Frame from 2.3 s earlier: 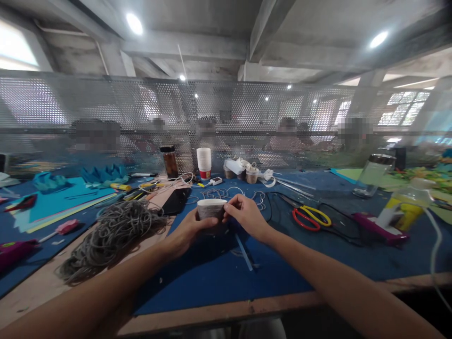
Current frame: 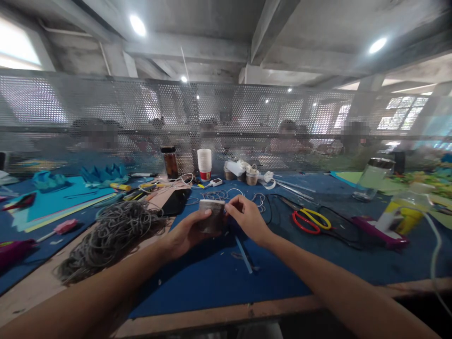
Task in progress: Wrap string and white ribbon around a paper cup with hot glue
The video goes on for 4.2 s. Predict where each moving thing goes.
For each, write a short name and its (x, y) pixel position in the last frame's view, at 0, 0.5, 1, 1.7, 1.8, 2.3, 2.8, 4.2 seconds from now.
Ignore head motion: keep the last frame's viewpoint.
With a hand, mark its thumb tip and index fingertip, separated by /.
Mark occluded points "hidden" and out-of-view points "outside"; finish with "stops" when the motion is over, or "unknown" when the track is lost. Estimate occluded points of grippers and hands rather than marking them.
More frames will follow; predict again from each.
paper cup wrapped in grey string: (211, 217) (212, 217) (212, 217) (212, 213) (212, 213) (211, 213) (208, 208) (201, 205)
blue hot glue gun: (234, 234) (234, 234) (234, 234) (234, 234) (234, 234) (234, 234) (234, 234) (244, 200)
left hand: (211, 212)/(221, 209) (212, 213)/(222, 210) (213, 213)/(224, 210) (212, 211)/(222, 207) (211, 210)/(222, 206) (214, 211)/(220, 205) (209, 206)/(216, 199) (200, 200)/(209, 198)
right hand: (226, 205)/(228, 210) (227, 205)/(229, 210) (227, 205)/(229, 209) (225, 207)/(228, 208) (225, 208)/(228, 207) (222, 213)/(222, 213) (218, 220)/(216, 216) (247, 206)/(244, 199)

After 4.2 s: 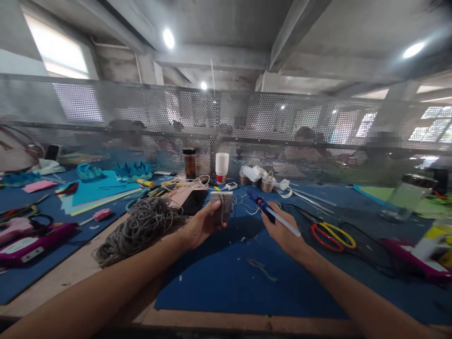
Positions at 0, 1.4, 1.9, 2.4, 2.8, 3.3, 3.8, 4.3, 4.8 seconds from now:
blue hot glue gun: (264, 207) (257, 223) stops
left hand: (221, 202)/(228, 202) (232, 212)/(231, 205) stops
right hand: (265, 213)/(262, 206) (253, 229)/(254, 226) (255, 229)/(255, 227) (256, 228)/(257, 228) stops

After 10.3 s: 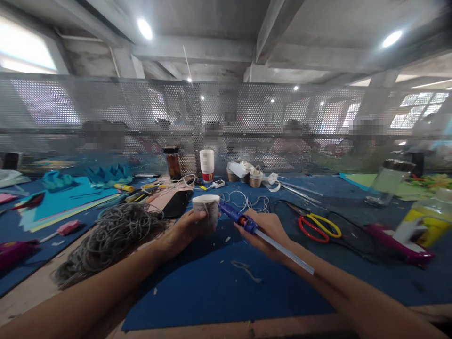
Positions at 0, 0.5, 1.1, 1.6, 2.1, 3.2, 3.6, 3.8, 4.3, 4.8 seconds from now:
blue hot glue gun: (241, 219) (241, 221) (241, 221) (243, 219) (241, 219) (234, 233) (233, 236) (228, 241) stops
left hand: (207, 212)/(216, 208) (206, 212)/(217, 210) (205, 212)/(215, 209) (204, 211)/(217, 208) (203, 212)/(216, 209) (198, 206)/(208, 203) (199, 206)/(207, 201) (203, 209)/(210, 204) (207, 212)/(212, 202) (210, 215)/(220, 208)
right hand: (239, 225)/(245, 225) (238, 226)/(244, 226) (238, 225)/(245, 226) (240, 224)/(246, 224) (239, 224)/(245, 225) (242, 238)/(238, 223) (240, 234)/(236, 225) (217, 232)/(224, 223) (216, 216)/(218, 215) (220, 208)/(223, 210)

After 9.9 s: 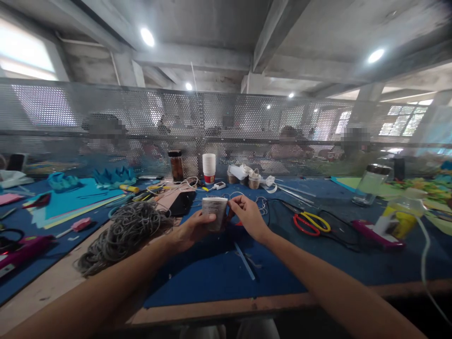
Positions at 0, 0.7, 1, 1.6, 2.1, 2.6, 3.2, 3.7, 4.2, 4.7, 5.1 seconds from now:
paper cup wrapped in grey string: (214, 214) (215, 214) (214, 214) (215, 214) (215, 214) (210, 211) (208, 211) (205, 208) (203, 209) (198, 206) (189, 200)
blue hot glue gun: (233, 234) (233, 234) (233, 234) (233, 234) (233, 234) (233, 234) (233, 234) (236, 232) (235, 225) (255, 203) (266, 192)
loose length of grey string: (248, 202) (247, 201) (247, 201) (247, 202) (247, 202) (246, 202) (245, 202) (236, 204) stops
left hand: (216, 216)/(226, 208) (222, 215)/(225, 209) (222, 215)/(224, 208) (222, 215)/(225, 210) (222, 215)/(226, 210) (219, 210)/(220, 205) (217, 208)/(220, 203) (213, 208)/(213, 203) (209, 207)/(210, 202) (203, 203)/(205, 202) (197, 197)/(197, 195)
right hand: (229, 201)/(230, 205) (225, 205)/(228, 207) (225, 205)/(228, 208) (227, 204)/(230, 207) (228, 204)/(231, 206) (225, 209)/(226, 208) (224, 216)/(218, 215) (250, 234)/(240, 227) (244, 226)/(237, 217) (261, 208)/(257, 198) (268, 197)/(268, 192)

